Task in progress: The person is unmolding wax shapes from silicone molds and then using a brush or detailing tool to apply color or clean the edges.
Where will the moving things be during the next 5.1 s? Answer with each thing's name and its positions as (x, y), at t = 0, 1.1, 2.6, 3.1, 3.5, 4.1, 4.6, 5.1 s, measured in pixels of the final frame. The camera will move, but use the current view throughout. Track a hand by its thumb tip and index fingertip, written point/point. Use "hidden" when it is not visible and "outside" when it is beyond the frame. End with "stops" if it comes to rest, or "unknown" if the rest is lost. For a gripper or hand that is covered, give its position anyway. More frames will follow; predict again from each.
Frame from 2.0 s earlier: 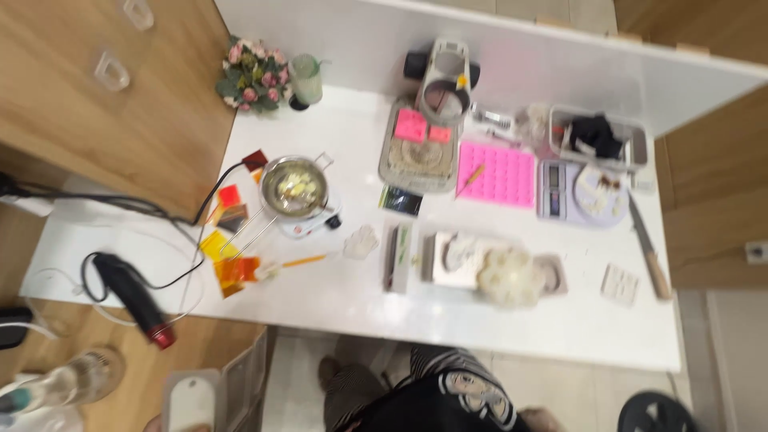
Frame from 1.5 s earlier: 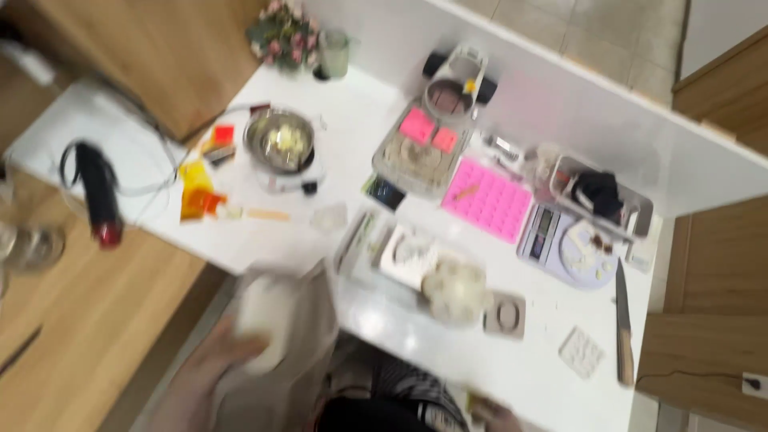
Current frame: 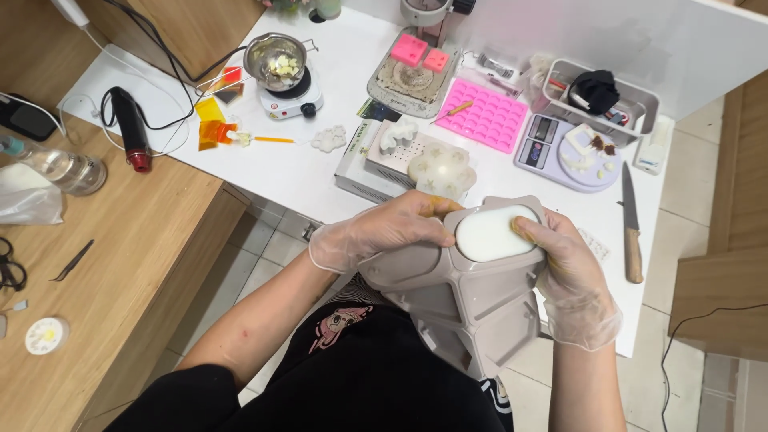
gray multi-cavity silicone mold: (462, 288) (456, 261) (472, 254) (466, 262) (451, 275) (457, 280) (437, 290) (434, 289)
white oval wax tablet: (494, 233) (472, 220) (460, 226) (446, 238) (445, 255) (431, 248) (412, 264) (406, 264)
left hand: (450, 239)/(464, 224) (443, 215)/(444, 207) (451, 225)/(460, 209) (448, 230)/(449, 220) (459, 239)/(448, 232) (416, 245)/(448, 204) (434, 254)/(430, 240) (428, 256)/(428, 248)
right hand: (525, 223)/(515, 220) (519, 207)/(505, 202) (507, 210)/(489, 211) (485, 216)/(467, 223) (470, 229)/(456, 236) (465, 228)/(458, 240) (449, 234)/(444, 255) (441, 236)/(435, 256)

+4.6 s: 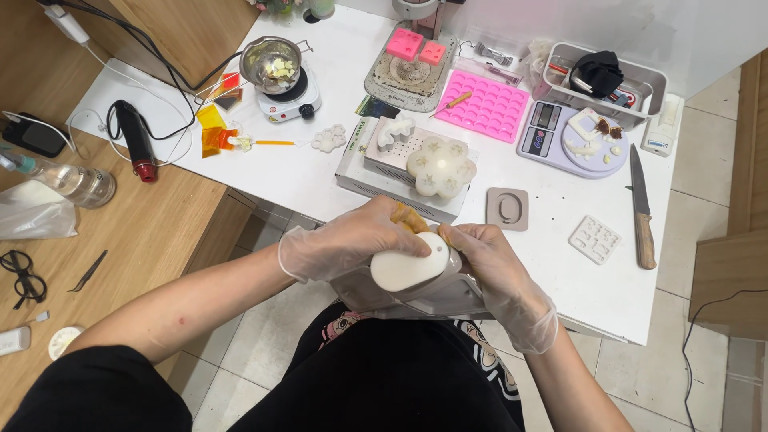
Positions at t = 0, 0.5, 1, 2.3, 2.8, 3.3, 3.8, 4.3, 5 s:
gray multi-cavity silicone mold: (426, 292) (423, 290) (431, 279) (679, 285) (598, 267) (529, 267) (492, 283) stops
white oval wax tablet: (409, 262) (404, 262) (382, 217) (360, 226) (356, 230) (347, 225) (334, 229) (413, 231) (494, 214)
left hand: (430, 251)/(427, 236) (425, 253)/(426, 244) (360, 162)/(427, 173) (327, 175)/(395, 163) (324, 182)/(390, 170) (320, 179)/(376, 166) (310, 187)/(362, 166) (400, 191)/(423, 166) (464, 202)/(455, 238)
right hand: (448, 228)/(444, 251) (440, 231)/(435, 252) (558, 241)/(545, 246) (763, 305)/(742, 303) (664, 284)/(650, 282) (560, 304)/(572, 312) (542, 243)/(604, 239) (420, 237)/(414, 227) (520, 230)/(512, 207)

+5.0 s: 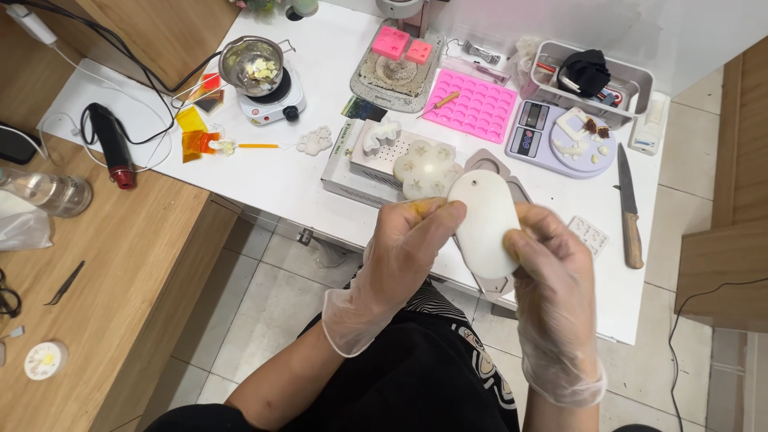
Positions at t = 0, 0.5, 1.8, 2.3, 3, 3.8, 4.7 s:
white oval wax tablet: (485, 223) (522, 242) (479, 162) (457, 178) (445, 178) (436, 210) (291, 184)
left hand: (455, 212)/(446, 248) (481, 257)/(497, 250) (414, 256)/(438, 188) (414, 303)/(423, 185) (410, 257)/(416, 179) (363, 188)/(438, 177) (248, 166)/(281, 142)
right hand: (511, 239)/(502, 215) (573, 272)/(591, 213) (557, 259)/(606, 92) (539, 251)/(555, 114) (500, 244)/(515, 126) (443, 237)/(447, 232) (532, 171)/(525, 157)

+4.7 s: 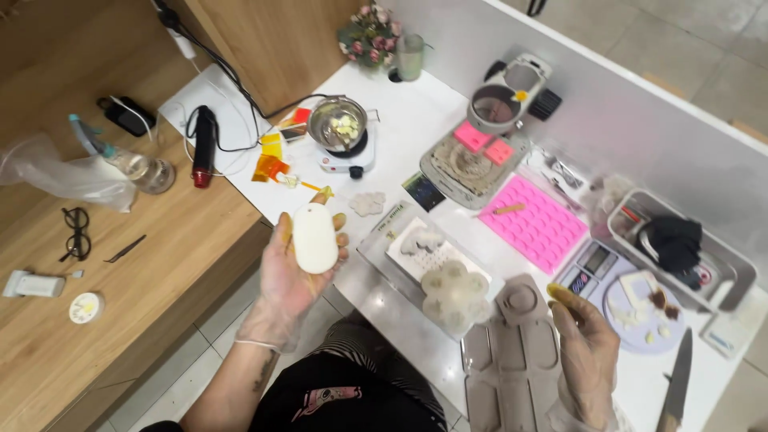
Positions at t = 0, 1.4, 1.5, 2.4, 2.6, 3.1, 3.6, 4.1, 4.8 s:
white oval wax tablet: (314, 238) (182, 115) (165, 122) (244, 105) (271, 99) (278, 95) (297, 92) (315, 94) (326, 90)
yellow-handled craft knife: (316, 188) (316, 188) (316, 188) (346, 173) (372, 174) (381, 138) (370, 116) (371, 99) (376, 113)
left hand: (281, 212)/(320, 195) (154, 85)/(194, 82) (137, 93)/(178, 88) (232, 75)/(265, 79) (264, 67)/(296, 76) (272, 63)/(304, 75) (294, 58)/(325, 72) (319, 55)/(343, 77) (332, 53)/(350, 70)
right hand: (556, 312)/(557, 291) (397, 187)/(398, 174) (335, 197)/(337, 188) (333, 181)/(329, 183) (360, 173)/(358, 168) (372, 134)/(374, 130) (359, 111)/(357, 103) (361, 89)/(358, 94) (366, 104)/(365, 106)

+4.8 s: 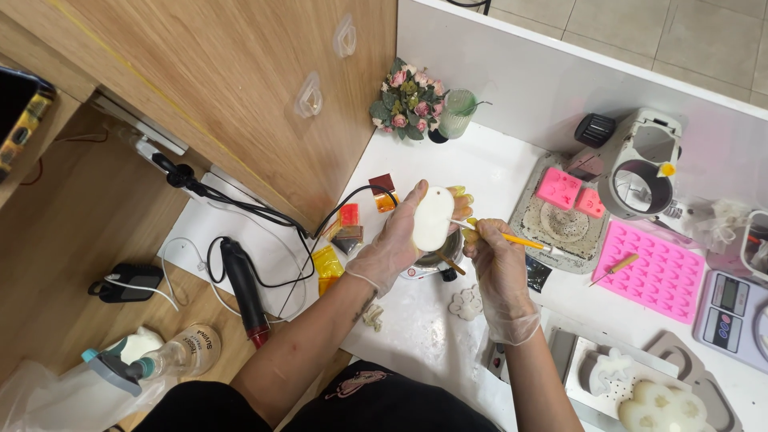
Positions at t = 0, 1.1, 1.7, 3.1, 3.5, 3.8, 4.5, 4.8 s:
white oval wax tablet: (432, 218) (431, 215) (432, 208) (416, 201) (415, 201) (410, 212) (419, 222) (420, 220)
yellow-handled craft knife: (512, 238) (503, 246) (503, 244) (491, 254) (499, 255) (466, 250) (518, 243) (505, 235)
left hand: (429, 176)/(451, 186) (432, 171)/(447, 179) (418, 168)/(446, 170) (380, 176)/(417, 167) (378, 182)/(414, 166) (379, 199)/(413, 180) (416, 214)/(417, 213) (420, 210)/(416, 210)
right hand: (485, 222)/(484, 225) (476, 231)/(473, 231) (477, 228)/(474, 227) (465, 228)/(467, 230) (480, 226)/(477, 225) (434, 236)/(440, 228) (485, 219)/(475, 215) (475, 221)/(469, 221)

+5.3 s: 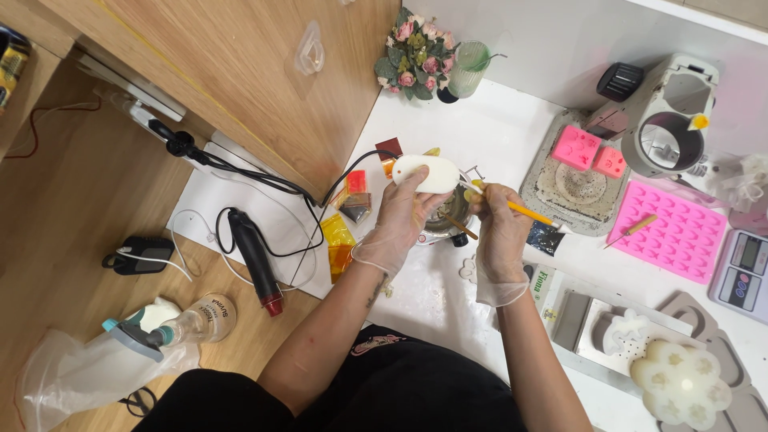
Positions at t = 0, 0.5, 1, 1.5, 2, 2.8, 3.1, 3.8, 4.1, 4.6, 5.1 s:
white oval wax tablet: (426, 174) (430, 173) (433, 180) (434, 179) (433, 179) (442, 182) (440, 180) (427, 175) (424, 173) (429, 175) (425, 167)
yellow-handled craft knife: (516, 206) (503, 220) (502, 225) (504, 220) (503, 218) (515, 215) (501, 228) (502, 221) (500, 224) (501, 228) (493, 236)
left hand: (423, 169)/(420, 168) (424, 167)/(424, 166) (402, 155)/(421, 151) (401, 168)/(421, 144) (404, 165)/(424, 149) (408, 171)/(435, 144) (416, 161)/(435, 134) (399, 151)/(431, 130) (393, 145)/(427, 127) (404, 146)/(429, 130) (390, 136)/(421, 121)
right hand: (489, 189)/(479, 188) (483, 195)/(472, 195) (479, 198)/(471, 200) (483, 194)/(474, 195) (478, 192)/(467, 191) (485, 191)/(478, 191) (475, 202)/(467, 205) (471, 199)/(466, 201) (472, 200)/(463, 203) (474, 199)/(469, 202) (465, 206)/(459, 202)

